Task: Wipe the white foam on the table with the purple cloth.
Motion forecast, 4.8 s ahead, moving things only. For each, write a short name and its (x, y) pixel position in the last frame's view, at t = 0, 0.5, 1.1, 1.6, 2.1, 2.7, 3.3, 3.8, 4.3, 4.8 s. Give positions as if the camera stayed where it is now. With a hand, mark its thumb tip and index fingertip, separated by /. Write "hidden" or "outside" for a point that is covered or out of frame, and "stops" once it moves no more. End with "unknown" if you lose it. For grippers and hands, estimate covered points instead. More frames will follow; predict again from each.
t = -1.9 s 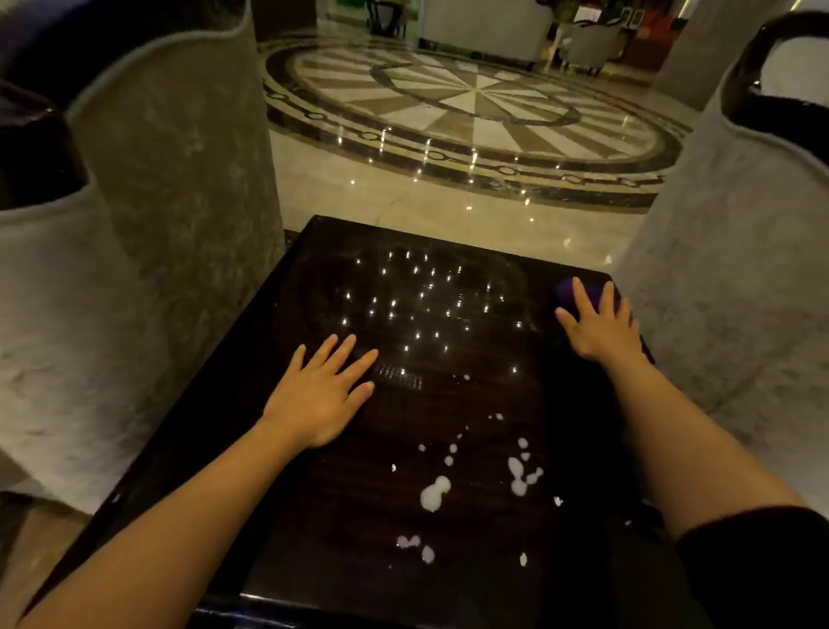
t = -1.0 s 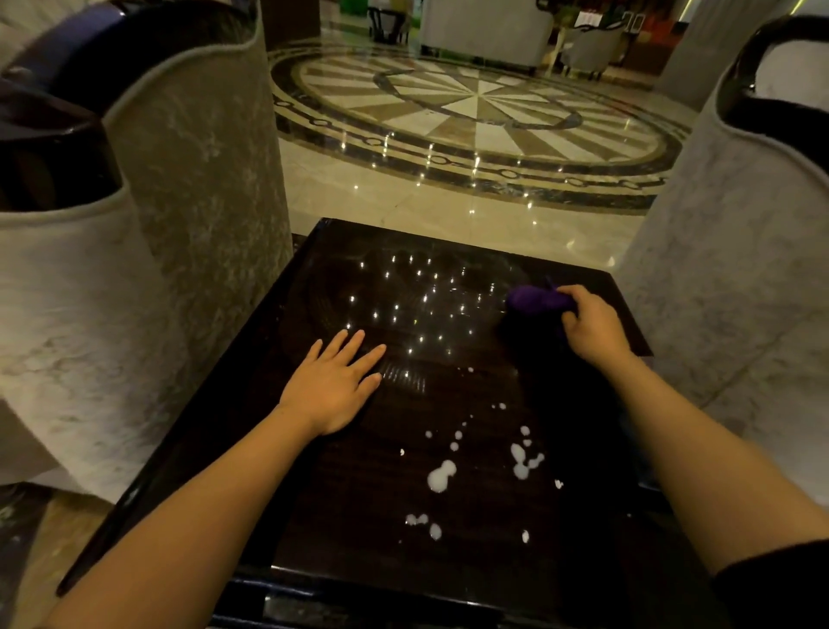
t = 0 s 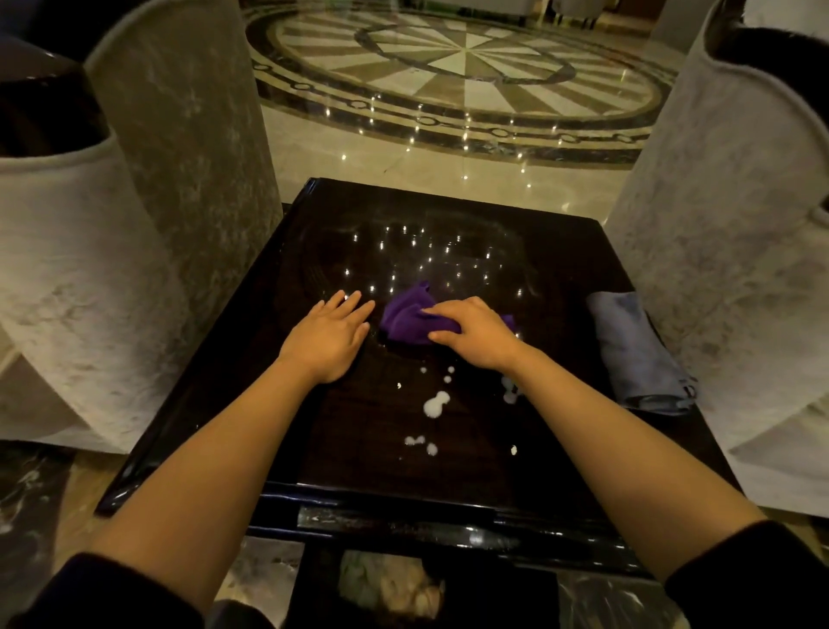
purple cloth: (425, 320) (401, 384) (414, 531) (517, 391) (545, 324) (521, 347) (477, 469) (469, 523) (472, 530) (483, 409)
right hand: (427, 329)/(417, 305) (402, 396)/(389, 368) (414, 560)/(404, 520) (531, 410)/(515, 363) (549, 324)/(537, 292) (517, 352)/(506, 329) (475, 481)/(453, 436) (484, 544)/(457, 497) (478, 544)/(461, 502) (492, 429)/(465, 393)

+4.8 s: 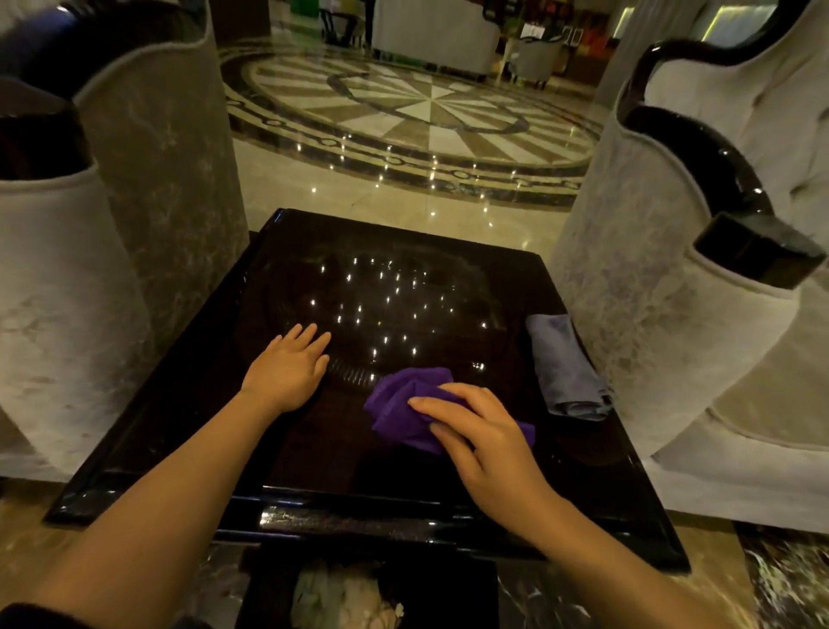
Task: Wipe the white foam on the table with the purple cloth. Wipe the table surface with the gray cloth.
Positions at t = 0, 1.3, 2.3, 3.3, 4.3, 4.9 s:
purple cloth: (422, 409) (521, 280) (533, 295) stops
gray cloth: (566, 368) hidden (555, 354) (525, 360) (350, 463) (496, 365)
left hand: (325, 354)/(325, 326) (343, 340)/(342, 311) (339, 341)/(340, 315) (339, 341)/(339, 316) (336, 346)/(336, 321) (331, 359)/(330, 334)
right hand: (430, 426)/(408, 396) (518, 276)/(536, 278) (524, 350)/(553, 321) (505, 351)/(505, 326) (319, 481)/(277, 462) (488, 358)/(465, 332)

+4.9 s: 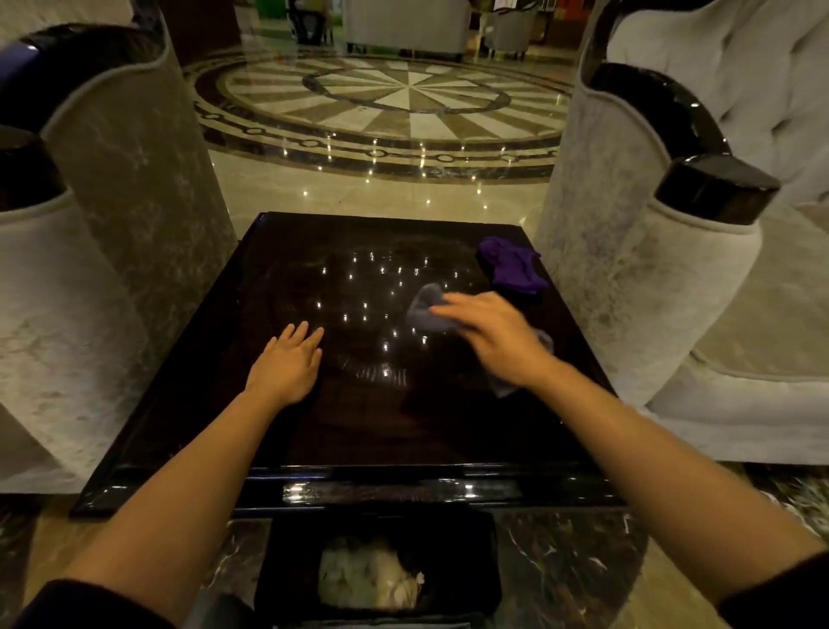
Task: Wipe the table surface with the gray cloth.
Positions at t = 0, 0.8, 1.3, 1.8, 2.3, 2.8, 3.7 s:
gray cloth: (464, 329) (512, 363) (413, 436) (339, 474) (397, 382) (542, 306) (519, 317)
left hand: (319, 347)/(317, 324) (315, 358)/(315, 333) (314, 358)/(315, 333) (315, 359)/(313, 334) (314, 363)/(313, 333) (314, 358)/(314, 332) (319, 353)/(316, 322)
right hand: (462, 326)/(438, 304) (493, 361)/(483, 333) (389, 452)/(366, 413) (314, 495)/(279, 462) (387, 390)/(361, 357) (532, 303)/(543, 278) (497, 310)/(524, 281)

